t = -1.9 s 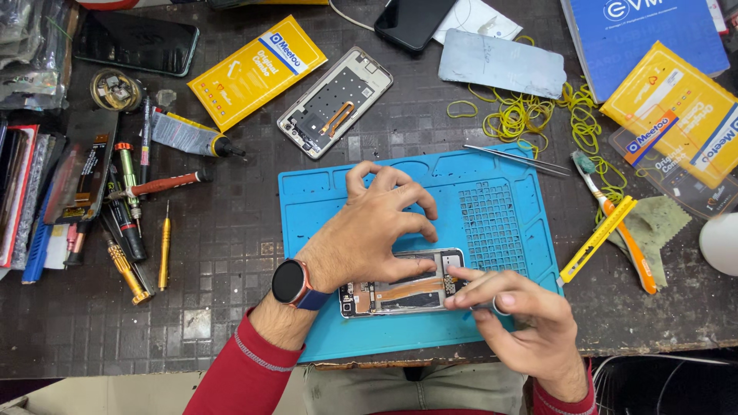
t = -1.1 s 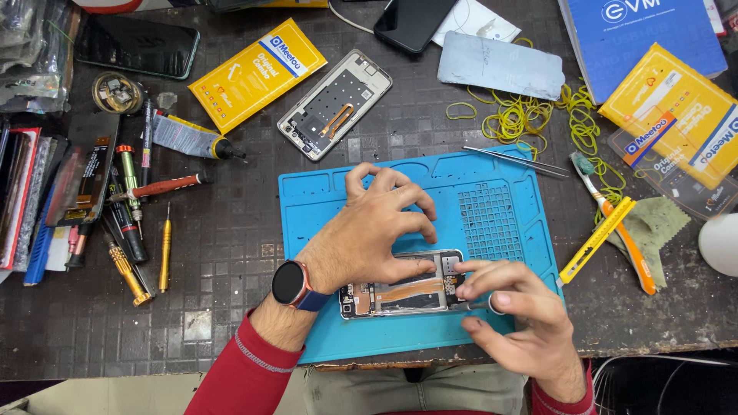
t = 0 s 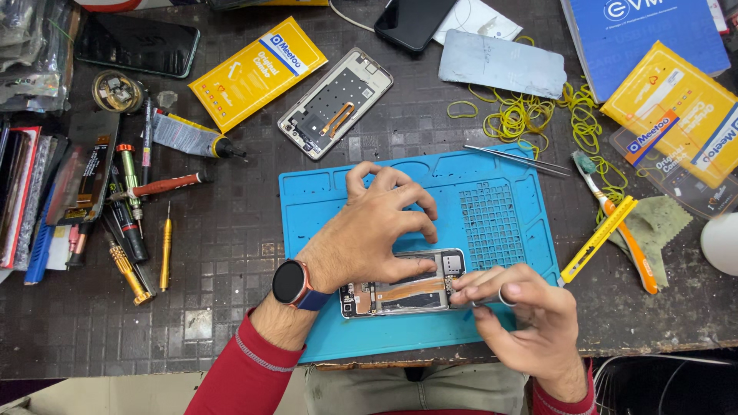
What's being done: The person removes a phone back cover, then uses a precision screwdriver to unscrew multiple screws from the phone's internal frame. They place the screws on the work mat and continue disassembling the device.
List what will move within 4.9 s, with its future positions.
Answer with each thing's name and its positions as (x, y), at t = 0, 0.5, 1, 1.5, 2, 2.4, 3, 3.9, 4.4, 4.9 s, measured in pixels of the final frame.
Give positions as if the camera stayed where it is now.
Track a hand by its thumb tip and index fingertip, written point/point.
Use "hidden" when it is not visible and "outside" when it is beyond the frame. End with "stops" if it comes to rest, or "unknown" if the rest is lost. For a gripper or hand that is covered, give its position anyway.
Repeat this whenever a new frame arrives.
silver precision screwdriver: (485, 300) (480, 305) (482, 303) (482, 300) (519, 278) (521, 276) (524, 275) (566, 249) (519, 296) (519, 292)
left hand: (426, 272)/(422, 248) (426, 273)/(421, 249) (425, 272)/(421, 248) (425, 273)/(422, 248) (434, 288)/(437, 261) (450, 293)/(448, 283) (444, 285)/(434, 280) (408, 232)/(410, 231) (408, 229)/(412, 211) (429, 261)/(417, 243)
right hand: (472, 307)/(509, 280) (461, 317)/(497, 296) (467, 318)/(504, 293) (470, 306)/(504, 280) (505, 283)/(576, 256) (505, 276)/(583, 261) (516, 272)/(594, 266) (533, 256)/(638, 235) (490, 297)/(563, 279) (490, 293)/(560, 276)

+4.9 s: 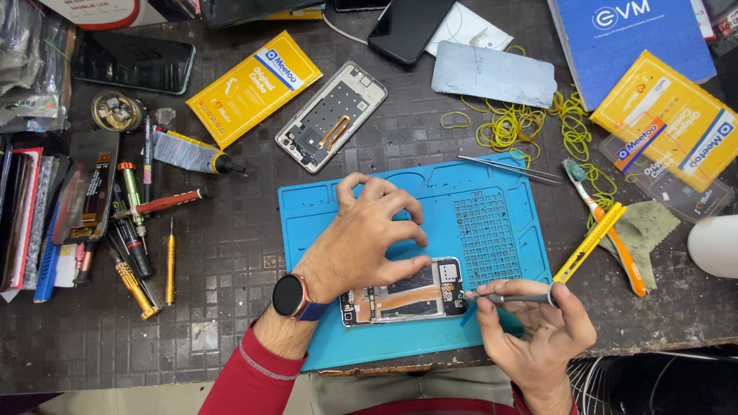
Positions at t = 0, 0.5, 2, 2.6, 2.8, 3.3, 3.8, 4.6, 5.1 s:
silver precision screwdriver: (513, 297) (495, 310) (499, 304) (496, 306) (501, 307) (496, 309) (504, 305) stops
right hand: (486, 298)/(552, 282) (472, 308)/(514, 300) (479, 308)/(534, 297) (474, 311)/(520, 299) (484, 310)/(535, 295) (476, 309)/(530, 310) (486, 308)/(534, 296) (486, 310)/(540, 302) (487, 305)/(541, 301)

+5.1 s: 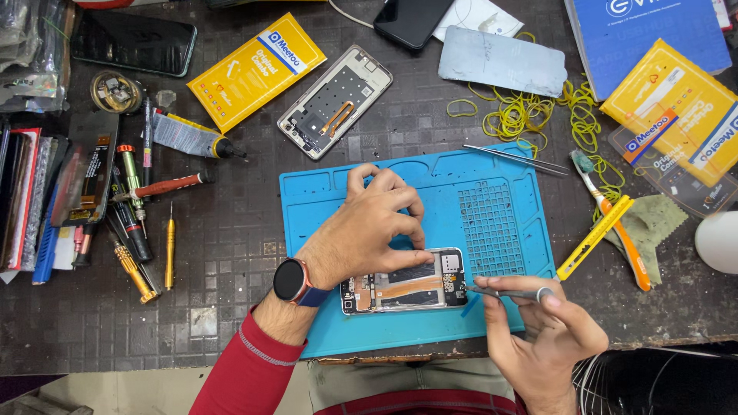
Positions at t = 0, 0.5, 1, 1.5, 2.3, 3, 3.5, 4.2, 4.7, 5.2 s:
silver precision screwdriver: (507, 293) (506, 296) (525, 284) (510, 274) (524, 271) (512, 272) (508, 274) stops
left hand: (428, 264)/(409, 251) (427, 265)/(408, 252) (429, 267)/(417, 251) (434, 278)/(428, 268) (389, 206)/(393, 200) (401, 214)/(404, 203) (411, 225)/(412, 211) (427, 257)/(419, 244) (426, 262)/(414, 252) (425, 263)/(414, 253)
right hand: (487, 296)/(544, 292) (490, 299)/(542, 298) (506, 282)/(574, 280) (493, 273)/(559, 281) (511, 272)/(579, 273) (498, 273)/(559, 268) (493, 276)/(551, 274) stops

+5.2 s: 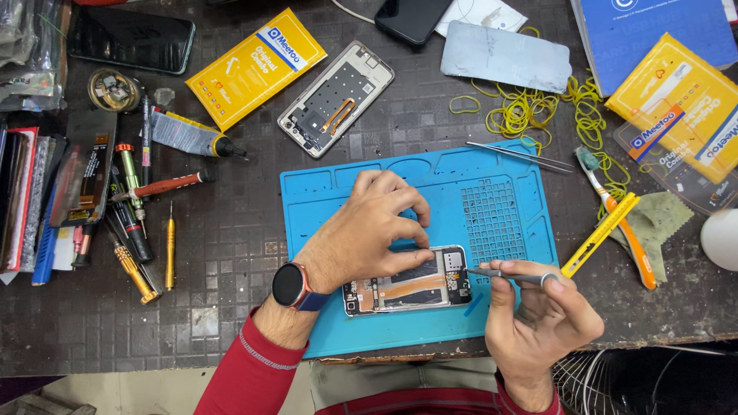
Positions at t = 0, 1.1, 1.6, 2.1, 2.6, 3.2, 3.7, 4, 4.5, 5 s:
silver precision screwdriver: (511, 276) (496, 266) (495, 264) (498, 269) (498, 268) (498, 268) (495, 268) (497, 271) (494, 269) (503, 269)
right hand: (496, 276)/(550, 277) (475, 273)/(523, 263) (481, 272)/(528, 253) (479, 276)/(541, 259) (482, 272)/(534, 255) (483, 274)/(533, 256) (482, 280)/(535, 259) (483, 275)/(526, 258) (485, 274)/(525, 256) (487, 273)/(538, 257)

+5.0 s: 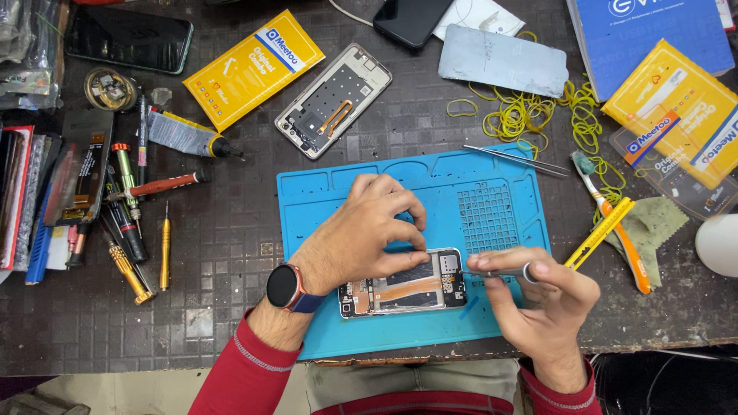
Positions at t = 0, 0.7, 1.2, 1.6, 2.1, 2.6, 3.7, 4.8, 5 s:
silver precision screwdriver: (500, 272) (502, 270) (497, 273) (498, 273) (498, 273) (506, 270) (503, 268) (518, 267) (518, 268)
left hand: (422, 264)/(414, 253) (422, 265)/(414, 254) (422, 265)/(414, 254) (423, 265)/(413, 254) (423, 265)/(413, 254) (423, 265)/(413, 254) (422, 265)/(414, 254) (438, 285)/(437, 260) (443, 287)/(441, 270)
right hand: (485, 276)/(536, 261) (485, 276)/(537, 261) (476, 278)/(534, 264) (482, 276)/(539, 259) (481, 281)/(538, 272) (487, 272)/(544, 255) (488, 275)/(541, 261) (503, 267)/(577, 258) (503, 268)/(578, 261)

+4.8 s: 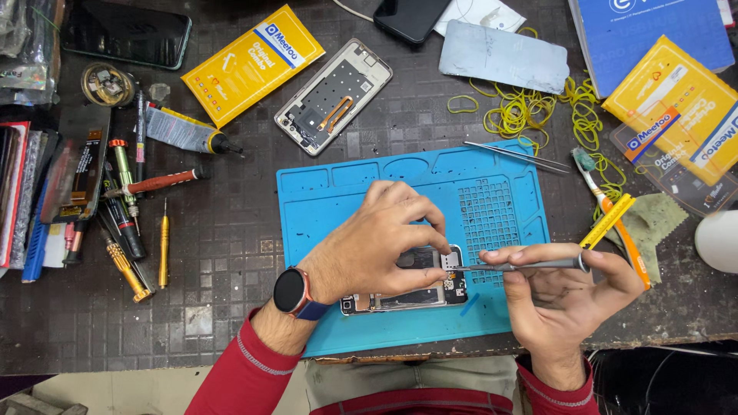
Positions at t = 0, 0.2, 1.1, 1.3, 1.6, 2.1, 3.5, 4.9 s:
silver precision screwdriver: (520, 265) (520, 266) (507, 264) (509, 265) (496, 294) (493, 290) (502, 280) (503, 276)
left hand: (439, 283)/(438, 257) (444, 285)/(442, 268) (399, 215)/(396, 206) (396, 210)/(391, 202) (399, 211)/(397, 192) (408, 221)/(404, 205) (406, 213)/(400, 201) (405, 215)/(403, 206)
right hand: (505, 265)/(580, 256) (504, 266)/(581, 258) (491, 272)/(545, 248) (492, 271)/(548, 249) (476, 299)/(524, 293) (490, 289)/(517, 280) (486, 285)/(536, 266) (487, 286)/(539, 265)

